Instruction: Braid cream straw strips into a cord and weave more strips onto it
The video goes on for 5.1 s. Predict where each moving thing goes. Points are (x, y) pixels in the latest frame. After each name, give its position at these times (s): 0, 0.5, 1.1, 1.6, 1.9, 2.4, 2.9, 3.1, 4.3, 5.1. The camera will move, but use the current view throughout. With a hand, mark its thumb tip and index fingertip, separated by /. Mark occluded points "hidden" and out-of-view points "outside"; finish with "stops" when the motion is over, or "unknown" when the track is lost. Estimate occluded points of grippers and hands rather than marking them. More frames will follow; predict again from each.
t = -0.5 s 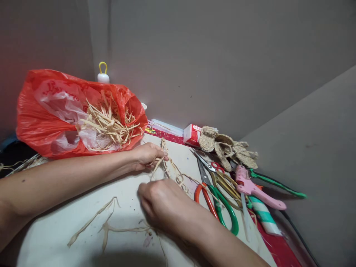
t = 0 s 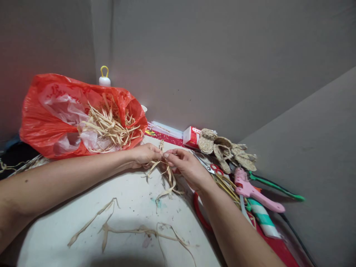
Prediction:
braided cream straw cord: (166, 168) (165, 169) (166, 170) (165, 171) (164, 174) (165, 173) (165, 171) (165, 171) (161, 159) (163, 169)
left hand: (171, 159)/(165, 163) (171, 161)/(163, 167) (165, 163)/(164, 168) (162, 164)/(164, 169) (160, 170)/(163, 174) (164, 171)/(164, 174) (162, 160)/(161, 166) (161, 159)/(160, 166) (165, 161)/(159, 162) (166, 162)/(160, 162)
right hand: (163, 154)/(167, 156) (162, 165)/(163, 168) (164, 161)/(167, 169) (162, 163)/(165, 168) (161, 162)/(171, 169) (161, 162)/(170, 167) (162, 162)/(165, 166) (161, 161)/(164, 167) (163, 165)/(162, 174) (149, 226)/(147, 231)

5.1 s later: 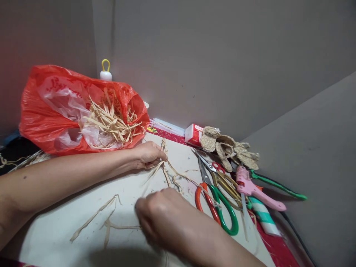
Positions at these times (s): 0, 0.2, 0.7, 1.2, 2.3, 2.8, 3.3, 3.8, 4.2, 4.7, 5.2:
cream straw strip: hidden hidden hidden hidden hidden hidden (137, 85) (126, 103) (115, 140) (130, 170) (135, 177)
left hand: (168, 159)/(163, 158) (168, 158)/(164, 159) (169, 159)/(166, 163) (168, 160)/(167, 162) (157, 145)/(154, 148) (142, 120)/(138, 120) (145, 83)/(140, 91) (150, 75)/(145, 71) (146, 118)/(141, 120) (159, 159)/(157, 158) (163, 164)/(159, 161)
right hand: (152, 222)/(150, 227) (166, 167)/(176, 185) (165, 152)/(169, 162) (164, 152)/(170, 165) (165, 157)/(174, 163) stops

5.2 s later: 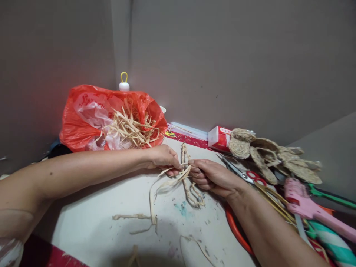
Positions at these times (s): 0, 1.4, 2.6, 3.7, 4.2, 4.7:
cream straw strip: (155, 182) (127, 165) (163, 172) (156, 187) (159, 194) (173, 194)
left hand: (184, 170)/(180, 167) (164, 158)/(164, 159) (186, 164)/(181, 166) (182, 171)/(180, 173) (182, 173)/(183, 167) (184, 168)/(184, 174)
right hand: (187, 163)/(198, 171) (186, 163)/(199, 172) (186, 166)/(195, 173) (180, 169)/(192, 174) (180, 167)/(192, 173) (180, 167)/(189, 174)

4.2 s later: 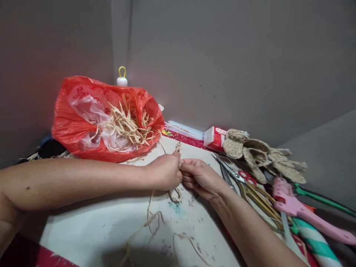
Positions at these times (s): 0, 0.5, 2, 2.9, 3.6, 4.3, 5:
braided cream straw cord: (178, 177) (177, 173) (179, 175) (179, 161) (177, 169) (178, 171) (178, 173)
cream straw strip: (154, 192) (168, 192) hidden hidden hidden hidden hidden
left hand: (177, 172)/(178, 166) (179, 166)/(180, 172) (180, 169)/(177, 171) (185, 163)/(177, 167) (190, 164)/(177, 168) (179, 166)/(177, 173) (175, 170)/(176, 176)
right hand: (175, 165)/(187, 172) (175, 165)/(185, 173) (185, 169)/(187, 178) (178, 175)/(177, 179) (174, 160)/(176, 167) (179, 166)/(188, 175) (175, 164)/(188, 173)

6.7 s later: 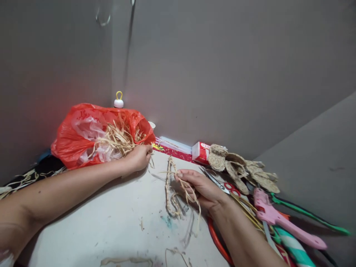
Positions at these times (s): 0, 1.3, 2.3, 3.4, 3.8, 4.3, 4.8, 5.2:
braided cream straw cord: hidden (171, 187) (169, 176) (170, 186) stops
left hand: (151, 155)/(152, 158) (174, 180)/(172, 186) (175, 177)/(166, 178) (180, 182)/(170, 183) (176, 181)/(167, 183) (155, 167)/(152, 171) (128, 139)/(124, 140) (125, 155)/(123, 156)

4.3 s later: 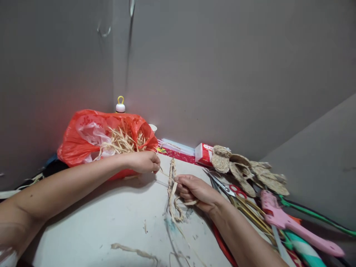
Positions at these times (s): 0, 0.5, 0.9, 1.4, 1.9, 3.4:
cream straw strip: hidden hidden hidden hidden (133, 159) (127, 215)
left hand: (157, 170)/(154, 174) (130, 142)/(126, 144) (128, 158)/(126, 160) (128, 140)/(139, 138) (125, 160)/(126, 162) (147, 188)/(138, 190)

